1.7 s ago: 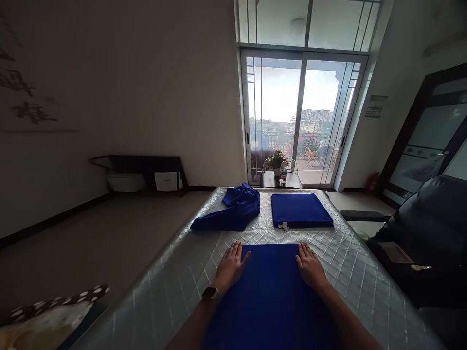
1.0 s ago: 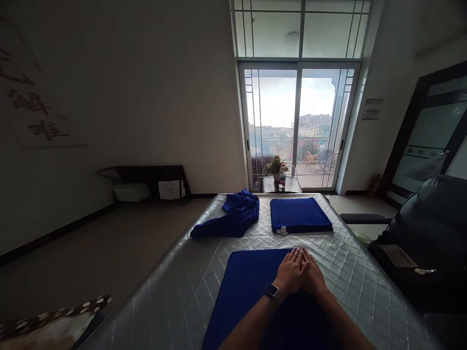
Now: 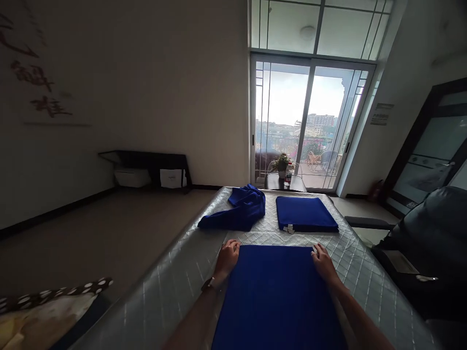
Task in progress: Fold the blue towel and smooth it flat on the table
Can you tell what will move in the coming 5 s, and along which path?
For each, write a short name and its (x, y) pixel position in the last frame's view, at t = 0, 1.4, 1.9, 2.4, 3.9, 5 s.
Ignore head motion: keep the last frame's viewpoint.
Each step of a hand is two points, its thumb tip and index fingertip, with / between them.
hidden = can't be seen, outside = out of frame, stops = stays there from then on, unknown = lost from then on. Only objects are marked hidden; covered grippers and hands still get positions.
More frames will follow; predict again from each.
blue towel: (277, 296) (280, 289) (289, 269) (293, 287) (284, 296) (284, 296)
left hand: (238, 243)/(241, 244) (243, 236)/(240, 236) (224, 230)/(219, 227) (223, 225)/(219, 221) (300, 258)/(295, 248) (257, 252)/(248, 243)
right hand: (313, 251)/(311, 244) (319, 240)/(317, 241) (360, 236)/(356, 232) (364, 234)/(356, 230) (304, 258)/(304, 246) (306, 261)/(307, 249)

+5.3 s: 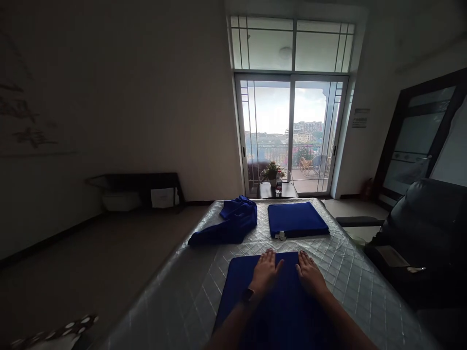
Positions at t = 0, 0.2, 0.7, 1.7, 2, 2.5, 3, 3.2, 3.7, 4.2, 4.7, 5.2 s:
left hand: (282, 262)/(275, 251) (309, 268)/(304, 254) (253, 265)/(247, 255) (300, 286)/(294, 268) (256, 281)/(249, 266) (253, 278)/(243, 266) (305, 302)/(299, 279) (273, 301)/(268, 279) (243, 307)/(236, 284) (319, 342)/(313, 301) (233, 342)/(227, 307) (234, 342)/(227, 308)
right hand: (297, 265)/(299, 254) (298, 271)/(296, 255) (298, 266)/(299, 254) (300, 280)/(299, 265) (300, 278)/(301, 263) (302, 290)/(301, 273) (303, 301)/(304, 282) (303, 300)/(305, 281) (304, 314)/(305, 293) (307, 332)/(304, 309) (307, 329)/(308, 304) (301, 310)/(304, 289)

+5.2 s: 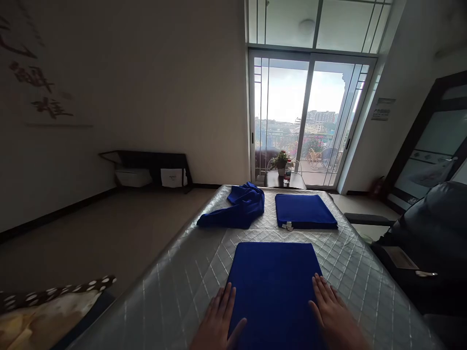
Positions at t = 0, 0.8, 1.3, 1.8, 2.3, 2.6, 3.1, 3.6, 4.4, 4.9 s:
left hand: (240, 321)/(234, 289) (307, 292)/(299, 266) (256, 273)/(248, 256) (249, 271)/(241, 255) (250, 272)/(242, 255) (262, 264)/(251, 250) (300, 260)/(292, 247) (252, 251)/(242, 240) (265, 251)/(254, 240) (296, 265)/(290, 250)
right hand: (308, 301)/(310, 281) (305, 278)/(305, 262) (305, 277)/(307, 261) (303, 264)/(305, 251) (302, 256)/(304, 244) (302, 255)/(304, 244) (303, 256)/(304, 245) (303, 256)/(304, 244) (303, 260)/(305, 248) (304, 261)/(306, 248)

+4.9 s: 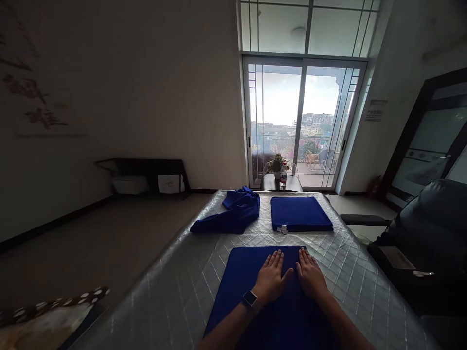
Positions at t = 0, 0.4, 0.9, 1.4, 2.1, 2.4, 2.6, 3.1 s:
left hand: (289, 270)/(284, 254) (245, 258)/(237, 247) (245, 258)/(238, 247) (250, 253)/(239, 246) (265, 257)/(260, 246) (245, 255)/(237, 246) (245, 254)/(238, 245) (232, 249)/(235, 249)
right hand: (298, 265)/(300, 252) (297, 264)/(300, 252) (296, 257)/(298, 245) (296, 258)/(298, 246) (297, 257)/(298, 246) (297, 257)/(298, 245) (297, 256)/(298, 245) (305, 249)/(303, 245)

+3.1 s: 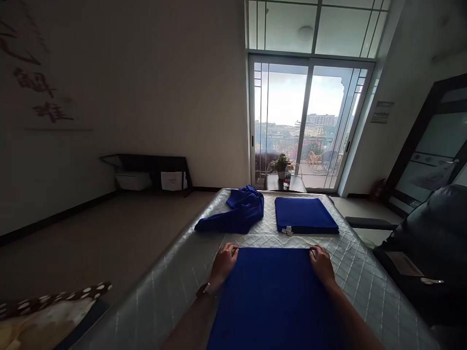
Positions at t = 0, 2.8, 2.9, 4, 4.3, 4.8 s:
blue towel: (274, 297) (282, 304) (282, 303) (276, 288) (276, 295) (276, 295)
left hand: (237, 249)/(240, 249) (191, 256)/(187, 251) (191, 256)/(187, 251) (236, 251)/(242, 251) (283, 259)/(288, 255) (276, 259)/(270, 248)
right hand: (311, 252)/(309, 248) (379, 266)/(370, 262) (372, 262)/(363, 259) (316, 253)/(309, 249) (306, 260)/(306, 249) (305, 264)/(306, 251)

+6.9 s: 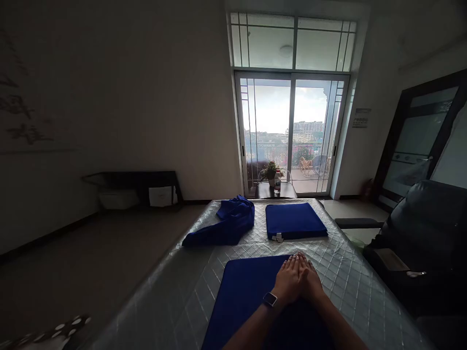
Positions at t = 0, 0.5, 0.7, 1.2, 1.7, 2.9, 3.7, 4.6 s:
left hand: (306, 271)/(301, 259) (252, 269)/(247, 257) (241, 270)/(235, 259) (242, 269)/(234, 258) (242, 269)/(235, 258) (264, 274)/(258, 260) (246, 272)/(238, 260) (246, 272)/(238, 260)

